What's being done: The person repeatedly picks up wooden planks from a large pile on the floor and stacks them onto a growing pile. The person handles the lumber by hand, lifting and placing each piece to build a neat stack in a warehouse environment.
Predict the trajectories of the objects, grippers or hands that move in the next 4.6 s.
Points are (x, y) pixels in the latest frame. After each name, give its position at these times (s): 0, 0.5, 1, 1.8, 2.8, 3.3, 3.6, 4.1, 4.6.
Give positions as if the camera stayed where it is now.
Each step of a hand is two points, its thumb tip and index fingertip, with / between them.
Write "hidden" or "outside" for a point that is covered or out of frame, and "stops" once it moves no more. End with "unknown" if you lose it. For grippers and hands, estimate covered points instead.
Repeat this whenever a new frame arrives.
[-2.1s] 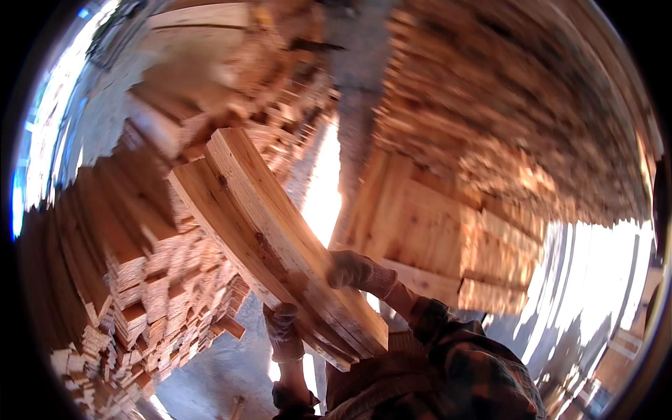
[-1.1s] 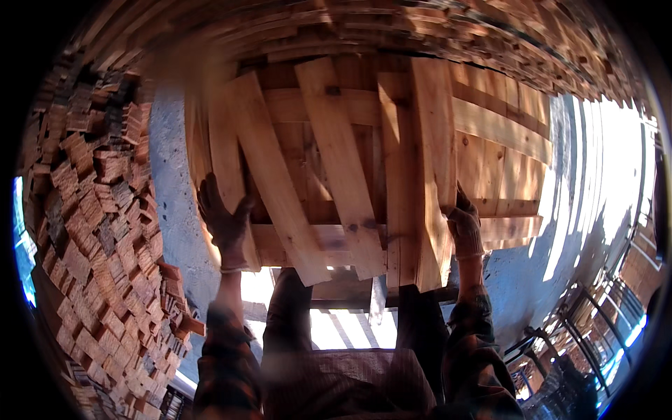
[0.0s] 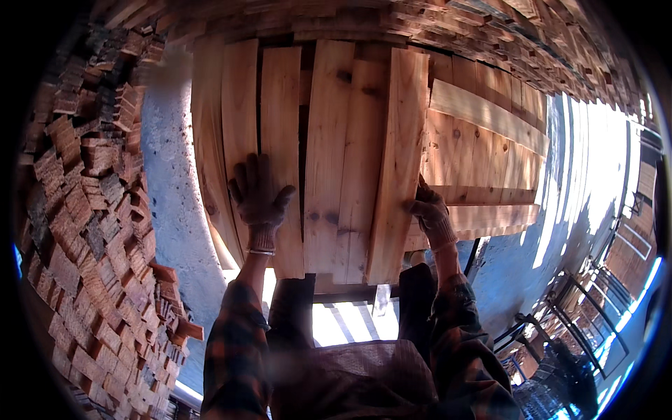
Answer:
bundle of wooden planks: (331, 163) (316, 159) (326, 158) (315, 156) (305, 153) stops
left hand: (295, 186)/(260, 155) (301, 200)/(261, 160) (204, 164)/(201, 165) (216, 166)/(204, 164) unknown
right hand: (410, 205)/(408, 172) (393, 199)/(401, 170) (407, 197)/(447, 155) (438, 174)/(450, 149) unknown

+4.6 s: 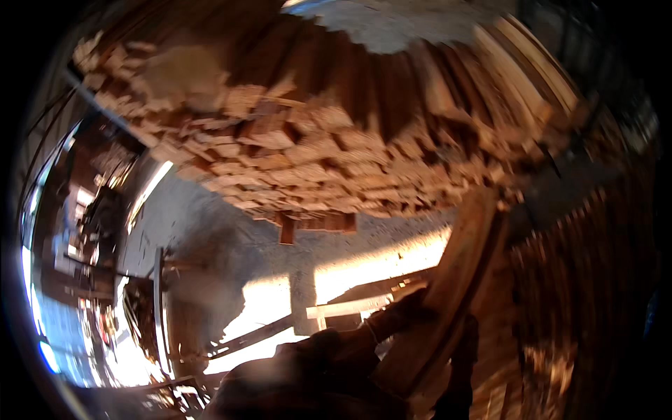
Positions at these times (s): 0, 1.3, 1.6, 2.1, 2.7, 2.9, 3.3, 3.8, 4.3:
bundle of wooden planks: (452, 294) (479, 419) outside (482, 407) (477, 414) (473, 413) outside (474, 419) (469, 410)
single wooden plank: hidden hidden hidden (483, 403) (483, 403) (483, 403) (481, 401) (472, 379) (474, 386)
left hand: (428, 313)/(429, 289) (460, 412)/(469, 391) (463, 402)/(477, 381) (457, 394)/(469, 377) (464, 389)/(475, 373) (465, 391)/(475, 375) (465, 389)/(475, 374) (463, 383)/(474, 370) (465, 390)/(473, 375)
right hand: (458, 325)/(456, 318) outside outside (466, 418)/outside outside outside (467, 414)/(481, 419) outside outside

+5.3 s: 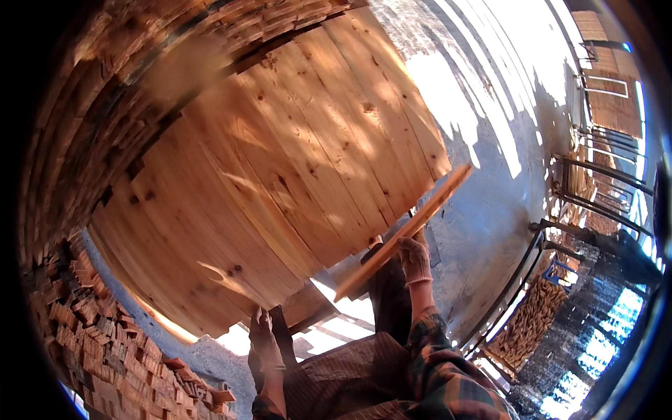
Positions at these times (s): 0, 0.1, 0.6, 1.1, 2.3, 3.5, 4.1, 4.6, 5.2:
single wooden plank: (404, 233) (387, 234) (388, 235) (278, 322) (143, 192) (149, 189) stops
left hand: (263, 312)/(258, 305) (259, 313)/(258, 305) (290, 305)/(260, 283) (240, 327)/(248, 313) (201, 310)/(178, 308) unknown
right hand: (400, 241)/(405, 221) (386, 236)/(386, 227) (379, 248)/(381, 232) (286, 299)/(266, 269) (169, 230)/(138, 207) unknown

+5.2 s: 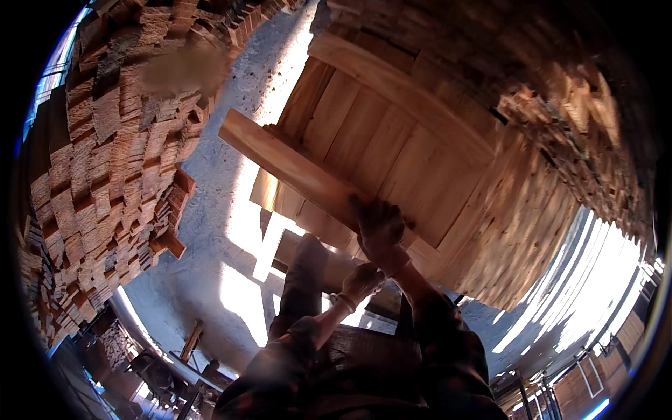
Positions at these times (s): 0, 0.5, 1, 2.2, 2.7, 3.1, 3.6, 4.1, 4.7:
single wooden plank: (404, 92) (404, 92) (401, 100) (420, 94) stops
small bundle of wooden planks: (326, 189) (358, 209) (372, 229) (359, 211) (363, 221) (367, 222) (362, 221) (359, 225) (341, 218)
left hand: (386, 269)/(385, 270) (375, 195)/(363, 143) (408, 128)/(432, 91) (326, 243)/(313, 218) (352, 232)/(381, 206) (358, 229)/(380, 206) (359, 240)/(364, 207) (331, 184)/(328, 166) (302, 140)/(282, 107)
right hand: (369, 221)/(360, 195) (490, 286)/(503, 257) (514, 222)/(517, 203) (351, 208)/(352, 168) (485, 279)/(487, 266) (483, 276)/(491, 263) (483, 283)/(483, 266) (371, 219)/(397, 184) (368, 218)/(365, 200)

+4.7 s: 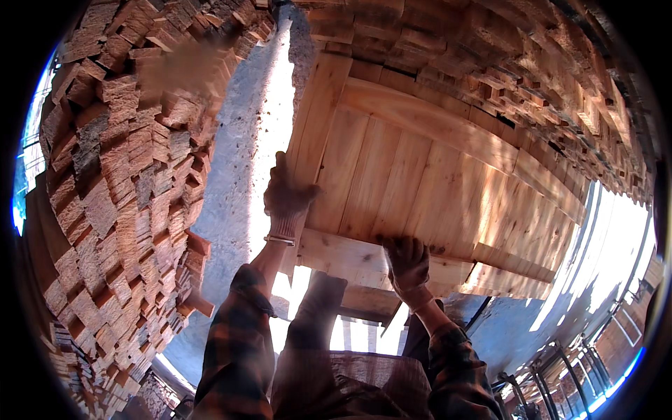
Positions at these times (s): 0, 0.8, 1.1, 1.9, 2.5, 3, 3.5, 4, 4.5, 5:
small bundle of wooden planks: (373, 262) (378, 294) (378, 294) hidden hidden hidden hidden hidden hidden hidden
bundle of wooden planks: hidden (43, 121) (43, 121) (43, 123) hidden (33, 164) (185, 250) (408, 194) (410, 192) (380, 184)
left hand: (314, 189)/(283, 157) (254, 270)/(209, 239) (71, 206)/(53, 207) (61, 126)/(53, 129) unknown
right hand: (397, 252)/(391, 237) (387, 259)/(390, 212) (228, 170)/(230, 91) (64, 130)/(70, 120) unknown

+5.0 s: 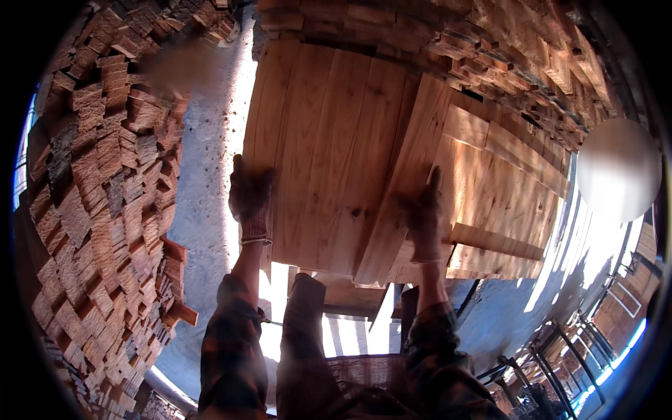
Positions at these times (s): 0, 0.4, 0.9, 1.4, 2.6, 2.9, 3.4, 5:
bundle of wooden planks: (346, 168) (373, 155) (355, 168) stops
left hand: (276, 171)/(240, 155) (288, 173)/(253, 155) (126, 183)/(109, 166) unknown
right hand: (404, 195)/(430, 177) (434, 206)/(464, 180) (377, 160)/(393, 111) unknown

